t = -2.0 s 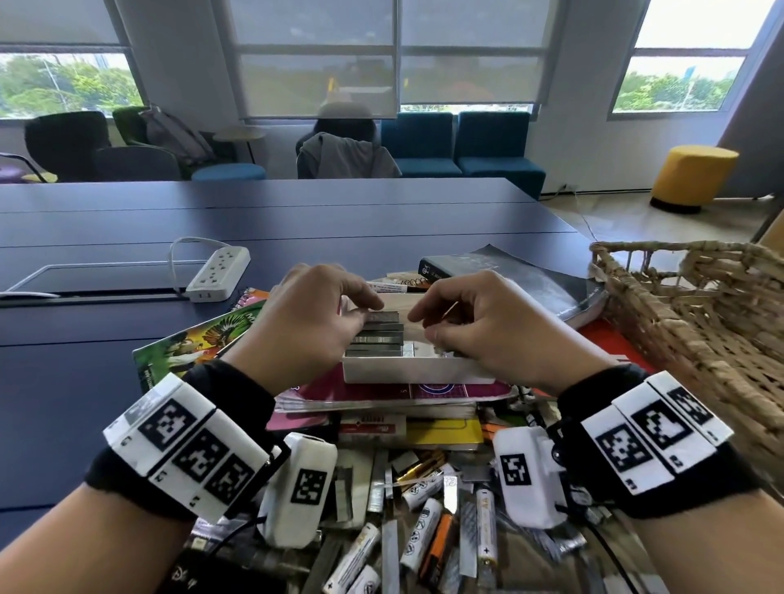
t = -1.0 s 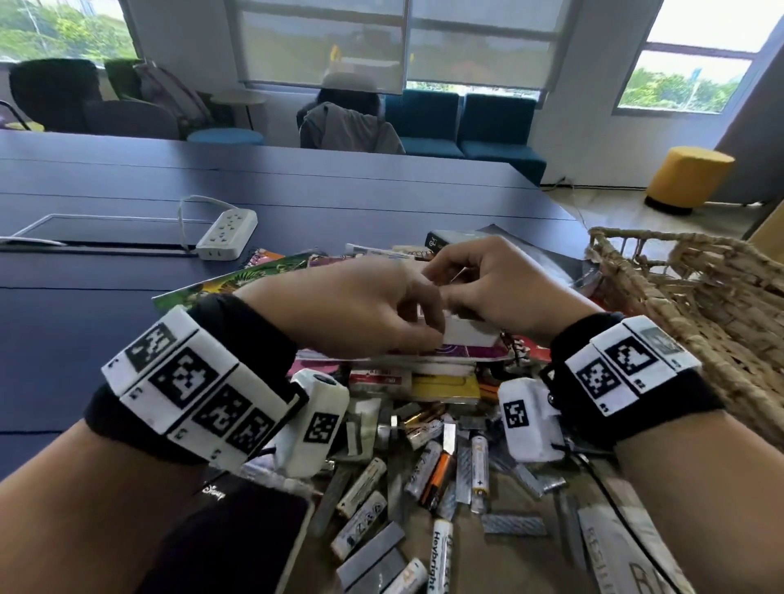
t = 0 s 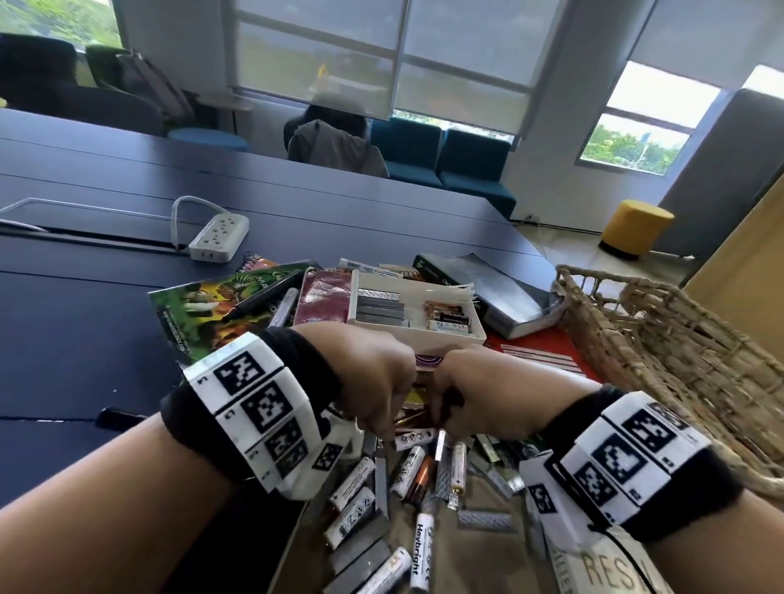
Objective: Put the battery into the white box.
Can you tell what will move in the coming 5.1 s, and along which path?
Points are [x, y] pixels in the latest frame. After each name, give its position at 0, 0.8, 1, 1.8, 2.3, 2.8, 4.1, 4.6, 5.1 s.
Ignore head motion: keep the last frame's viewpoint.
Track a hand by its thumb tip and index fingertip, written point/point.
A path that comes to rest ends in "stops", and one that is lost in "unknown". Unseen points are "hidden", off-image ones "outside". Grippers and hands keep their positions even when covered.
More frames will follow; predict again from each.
thin white stick: hidden [443, 322] [441, 284] [455, 285] [450, 283] [455, 288] [454, 290] hidden hidden
left hand: [389, 432]/[384, 427] [405, 315]/[389, 327] [399, 284]/[390, 292] [404, 338]/[399, 270] [407, 339]/[400, 274] [409, 338]/[398, 283] [407, 341]/[398, 286] [412, 323]/[414, 278] [409, 293]/[398, 294]
right hand: [444, 427]/[430, 420] [483, 336]/[480, 348] [498, 289]/[485, 299] [476, 271]/[479, 278] [470, 273]/[473, 279] [471, 283]/[471, 278] [469, 284]/[473, 281] [416, 340]/[435, 347] [389, 479]/[381, 462]

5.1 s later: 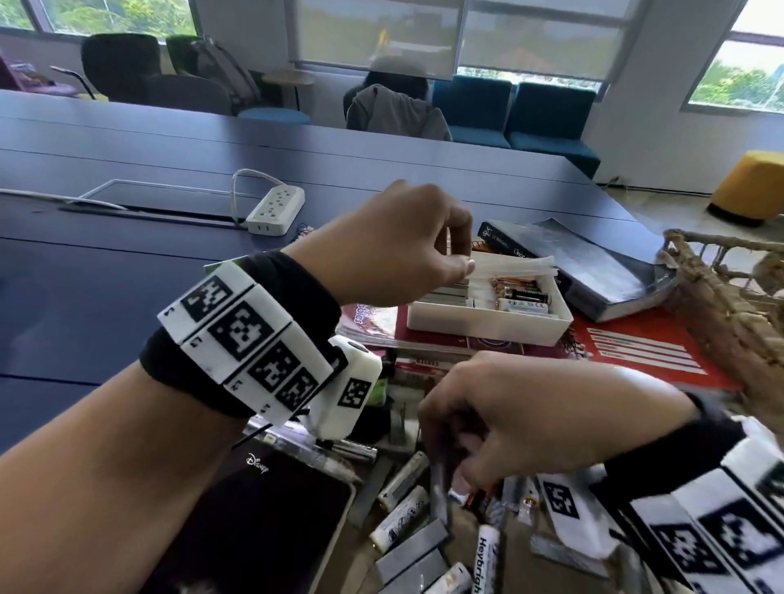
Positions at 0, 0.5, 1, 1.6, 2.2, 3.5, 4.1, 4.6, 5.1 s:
long grey staple strip: [439, 490] [437, 486] [436, 481] [477, 350] [471, 279] [446, 254] [442, 263] [442, 263] hidden
left hand: [475, 265]/[462, 267] [485, 266]/[471, 271] [490, 284]/[471, 288] [484, 283]/[467, 290] [483, 255]/[482, 253] [452, 309]/[442, 243] [453, 310]/[445, 243] [457, 310]/[451, 260] [522, 312]/[518, 271]
right hand: [448, 483]/[439, 463] [423, 555]/[404, 424] [435, 532]/[435, 448] [473, 373]/[494, 334] [481, 299]/[482, 251] [466, 260]/[464, 253] [491, 272]/[459, 266] [530, 260]/[523, 261] [526, 403]/[543, 394]

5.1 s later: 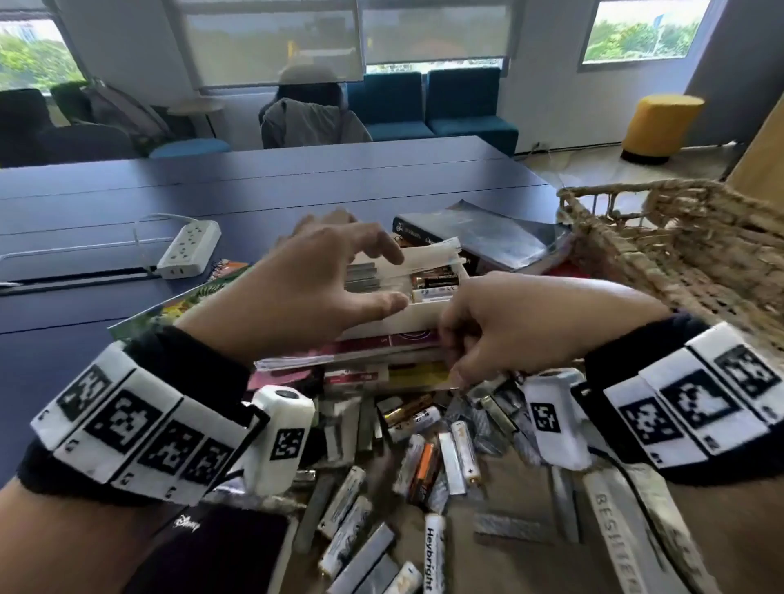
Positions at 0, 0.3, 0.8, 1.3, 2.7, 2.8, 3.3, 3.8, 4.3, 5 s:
silver staple strip: [451, 463] [451, 463] [451, 463] [448, 466] hidden hidden [414, 232] [354, 220] [349, 221] [348, 211]
left hand: [413, 301]/[407, 262] [444, 360]/[429, 352] [441, 393]/[425, 380] [462, 485]/[468, 461] [479, 444]/[478, 443] [494, 413]/[492, 416] [413, 241]/[417, 242] [348, 222]/[351, 214] [337, 213]/[343, 198] [335, 214]/[335, 197]
right hand: [445, 384]/[458, 371] [486, 397]/[469, 379] [459, 387]/[457, 372] [434, 321]/[444, 321] [435, 316]/[445, 315] [438, 315]/[445, 315] [435, 319]/[443, 318] [433, 315]/[444, 316] [385, 232]/[390, 235] [371, 258]/[366, 259]

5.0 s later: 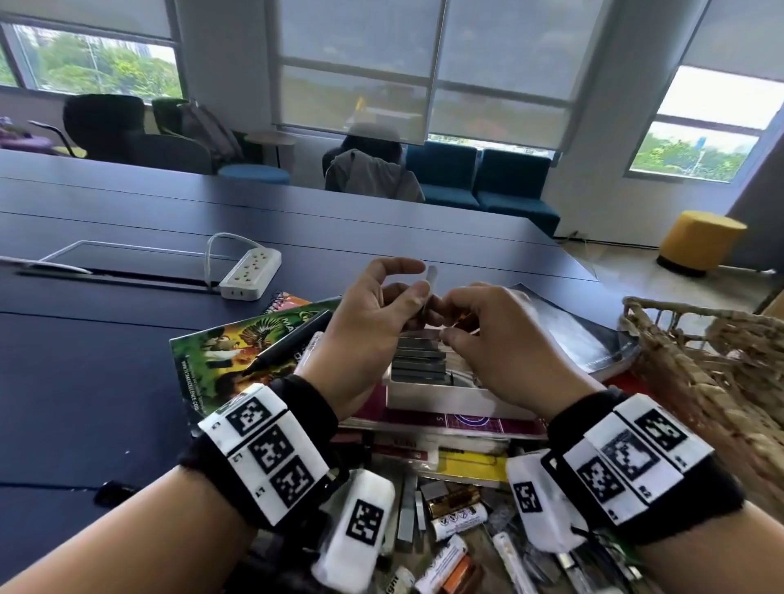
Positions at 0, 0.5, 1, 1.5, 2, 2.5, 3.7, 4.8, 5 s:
gold and black battery: [453, 501] [453, 501] [453, 501] [453, 501] [453, 501] [453, 501] [453, 501] [450, 512] [459, 518]
silver staple strip: [429, 282] [443, 290] [458, 319] [462, 314] [448, 326] [427, 336] [425, 340] hidden hidden
left hand: [422, 285]/[423, 268] [433, 299]/[438, 273] [446, 327]/[457, 285] [431, 306]/[451, 291] [436, 323]/[438, 318] [422, 335]/[431, 334] [416, 332]/[431, 340] [443, 412]/[426, 424] [447, 416]/[427, 427]
right hand: [440, 331]/[437, 331] [480, 307]/[472, 304] [470, 327]/[470, 325] [472, 322]/[481, 330] [469, 324]/[478, 335] [466, 350]/[478, 359] [477, 344]/[485, 350] [473, 535]/[465, 496] [470, 540]/[468, 495]

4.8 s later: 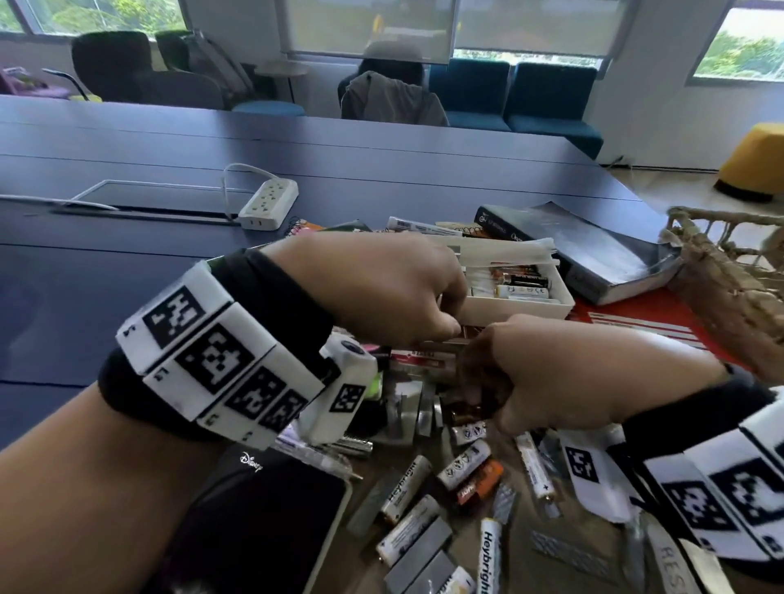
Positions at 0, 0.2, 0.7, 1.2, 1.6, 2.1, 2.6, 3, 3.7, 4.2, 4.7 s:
gold and black battery: [468, 414] [477, 419] [523, 343] [533, 271] [549, 234] [566, 231] [553, 251] [516, 268] [521, 273] stops
white battery: [470, 432] [470, 432] [470, 432] [483, 420] [494, 409] [493, 229] [489, 242] [484, 238] [512, 243] [557, 237] [526, 265]
left hand: [461, 318]/[443, 331] [465, 322]/[445, 333] [485, 400]/[470, 395] [521, 431]/[546, 422] [514, 417]/[551, 409] [516, 229]/[527, 202] [501, 245]/[481, 229] [491, 234]/[468, 225] [510, 240]/[488, 233] [485, 277]/[501, 286] [489, 271]/[498, 249]
right hand: [490, 431]/[483, 398] [487, 436]/[486, 398] [525, 360]/[526, 347] [528, 289]/[524, 280] [550, 239]/[550, 249] [554, 236]/[557, 233] [535, 262]/[534, 260] [524, 272]/[517, 270] [504, 246]/[498, 242] [549, 240]/[553, 233] [523, 263]/[520, 258]

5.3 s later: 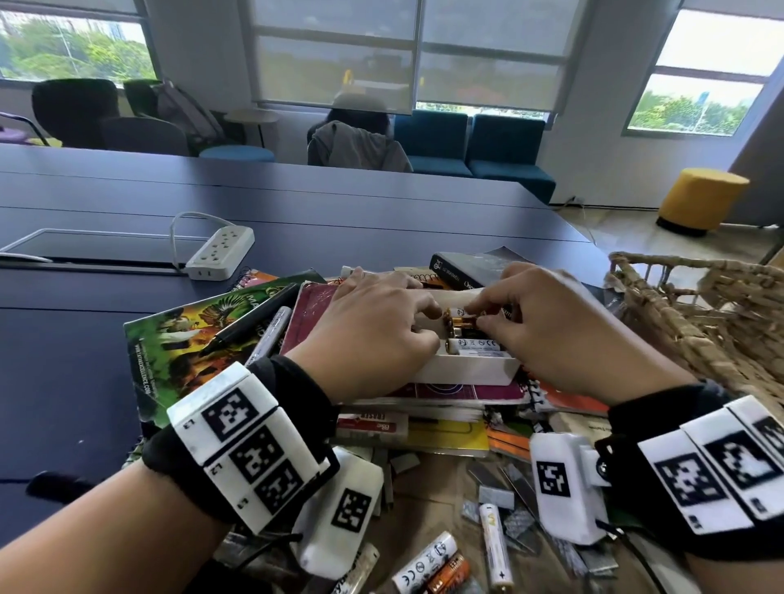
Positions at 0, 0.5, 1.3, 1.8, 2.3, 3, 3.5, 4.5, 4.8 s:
short grey staple strip: hidden hidden hidden hidden hidden hidden [410, 423] [425, 303] [422, 294]
left hand: [439, 324]/[449, 307] [438, 323]/[441, 293] [420, 252]/[426, 240] [391, 284]/[401, 302] [391, 297]/[401, 311] [389, 298]/[400, 311] [400, 296]/[407, 310] [413, 281]/[421, 277] [412, 298]/[410, 292]
right hand: [474, 314]/[459, 315] [472, 315]/[453, 309] [398, 397]/[414, 405] [394, 489]/[381, 484] [385, 545]/[359, 514] [381, 523]/[341, 506] [368, 449]/[386, 450] [445, 280]/[452, 271] [436, 303]/[440, 285]

